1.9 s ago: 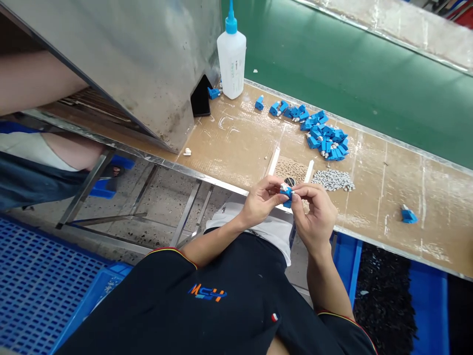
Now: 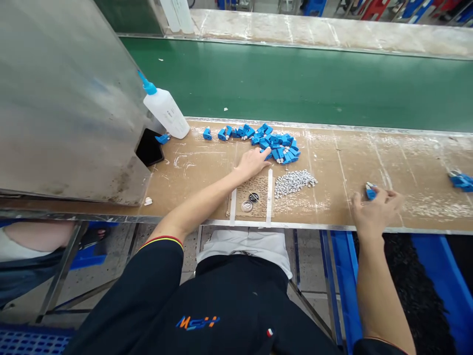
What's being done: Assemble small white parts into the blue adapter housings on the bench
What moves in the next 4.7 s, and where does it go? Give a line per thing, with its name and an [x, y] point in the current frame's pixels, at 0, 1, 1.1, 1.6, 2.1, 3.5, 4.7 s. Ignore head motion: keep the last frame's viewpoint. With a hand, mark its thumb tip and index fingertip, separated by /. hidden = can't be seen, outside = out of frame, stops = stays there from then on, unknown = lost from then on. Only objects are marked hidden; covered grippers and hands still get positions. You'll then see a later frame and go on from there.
blue adapter housing: [264, 151] [223, 201] [227, 204] [217, 203] [213, 208] [234, 219] [286, 185]
left hand: [267, 162]/[268, 156] [227, 198]/[219, 200] [228, 200]/[222, 201] [220, 200]/[214, 202] [216, 205]/[210, 199] [238, 222]/[242, 213] [281, 182]/[282, 172]
right hand: [348, 190]/[356, 194] [277, 204]/[282, 208] [272, 205]/[276, 210] [270, 205]/[273, 209] [246, 204]/[250, 209] [240, 218]/[238, 223] [288, 188]/[289, 186]

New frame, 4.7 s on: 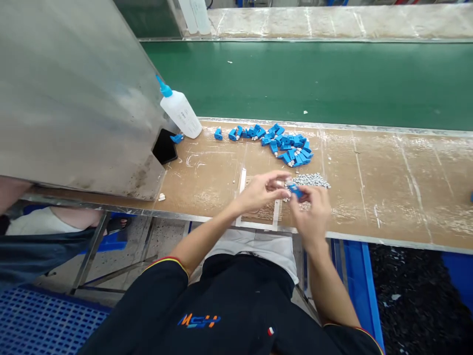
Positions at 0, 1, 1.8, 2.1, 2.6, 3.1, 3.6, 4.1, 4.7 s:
blue adapter housing: [294, 189] [408, 215] [408, 215] [408, 215] [408, 215] [408, 215] [408, 215] [408, 215] hidden
left hand: [289, 186]/[291, 176] [231, 209]/[228, 206] [233, 215]/[229, 212] [234, 217]/[230, 215] [234, 216]/[230, 213] [232, 215]/[228, 213] [233, 215]/[230, 212] [228, 213]/[227, 205] [224, 212]/[224, 207]
right hand: [297, 192]/[298, 191] [324, 192]/[325, 194] [298, 202]/[301, 206] [281, 206]/[283, 212] [283, 205]/[285, 208] [281, 206]/[283, 211] [281, 206]/[283, 212] [268, 207]/[269, 211] [256, 202]/[259, 208]

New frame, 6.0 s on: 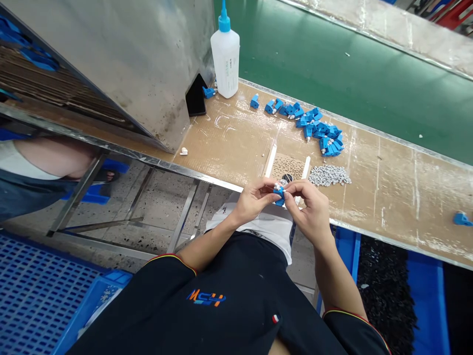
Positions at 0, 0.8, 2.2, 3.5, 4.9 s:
blue adapter housing: [279, 194] [278, 192] [408, 205] stops
blue adapter housing: [270, 107] [270, 107] [276, 100] [260, 180] [253, 184]
left hand: [283, 198]/[280, 190] [281, 195]/[279, 187] [269, 109]/[269, 111] [260, 179]/[259, 177] [256, 184]/[257, 180]
right hand: [285, 191]/[286, 198] [281, 195]/[281, 192] [361, 188]/[361, 192] [314, 192]/[315, 196] [285, 182]/[285, 186]

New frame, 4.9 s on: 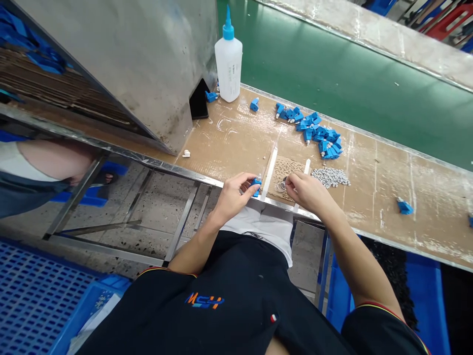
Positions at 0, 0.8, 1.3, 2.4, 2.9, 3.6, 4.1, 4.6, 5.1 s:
blue adapter housing: [256, 185] [265, 186] [261, 185] [285, 199] [284, 200] [285, 198] [295, 175] [396, 207] [395, 207]
blue adapter housing: [280, 109] [280, 109] [280, 109] [280, 109] [280, 109] [280, 109] [280, 109] [278, 113] [264, 129]
left hand: [258, 185]/[260, 182] [271, 184]/[263, 181] [266, 184]/[258, 181] [288, 200]/[283, 193] [288, 202]/[286, 196] [290, 202]/[291, 189] [307, 174]/[305, 169] [274, 114]/[285, 110] [265, 135]/[261, 134]
right hand: [286, 184]/[286, 188] [289, 183]/[290, 188] [283, 182]/[285, 187] [292, 197]/[291, 201] [291, 198]/[291, 205] [284, 201]/[287, 199] [301, 177]/[303, 179] [393, 204]/[403, 207] [337, 187]/[336, 188]

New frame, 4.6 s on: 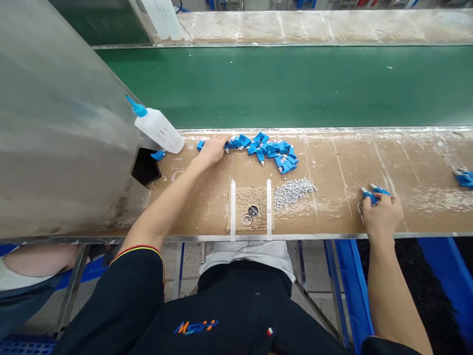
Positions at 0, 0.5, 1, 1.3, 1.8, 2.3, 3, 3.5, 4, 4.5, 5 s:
blue adapter housing: [226, 146] [203, 181] [210, 225] [219, 220] [219, 222] [212, 228] [213, 228] [207, 232] [208, 234] [220, 250] [225, 251]
left hand: [221, 149]/[232, 140] [206, 185]/[201, 186] [214, 230]/[209, 225] [223, 225]/[219, 220] [224, 226]/[220, 221] [215, 229]/[215, 223] [217, 229]/[216, 224] [212, 231]/[211, 227] [213, 232]/[212, 228] [223, 253]/[226, 237] [228, 253]/[233, 238]
right hand: [365, 196]/[373, 200] [303, 199]/[304, 199] [305, 199]/[308, 202] [309, 198]/[311, 202] [295, 211]/[298, 214] [274, 217]/[276, 221] [273, 218]/[275, 222] [249, 218]/[252, 223] [247, 219]/[250, 224] [226, 246]/[228, 250] [232, 244]/[233, 248]

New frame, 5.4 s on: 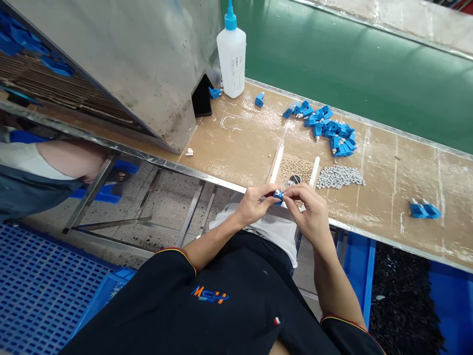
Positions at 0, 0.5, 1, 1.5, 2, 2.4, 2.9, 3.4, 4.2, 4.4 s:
blue adapter housing: [279, 196] [280, 191] [313, 183] [417, 211] stops
blue adapter housing: [287, 112] [287, 112] [287, 112] [287, 112] [278, 121] [260, 170] [269, 180] stops
left hand: [283, 198]/[282, 196] [285, 196]/[284, 184] [302, 185]/[292, 165] [279, 129]/[281, 125] [291, 124]/[279, 123] [266, 168]/[262, 163] [276, 178]/[278, 175] [275, 185]/[272, 184] [274, 183]/[272, 182] [274, 182]/[272, 182]
right hand: [285, 195]/[284, 201] [279, 196]/[281, 194] [318, 188]/[318, 185] [400, 206]/[406, 204] [351, 205]/[349, 204] [337, 189]/[336, 189] [331, 195]/[338, 202] [312, 196]/[312, 200] [314, 199]/[312, 204] [322, 197]/[320, 201]

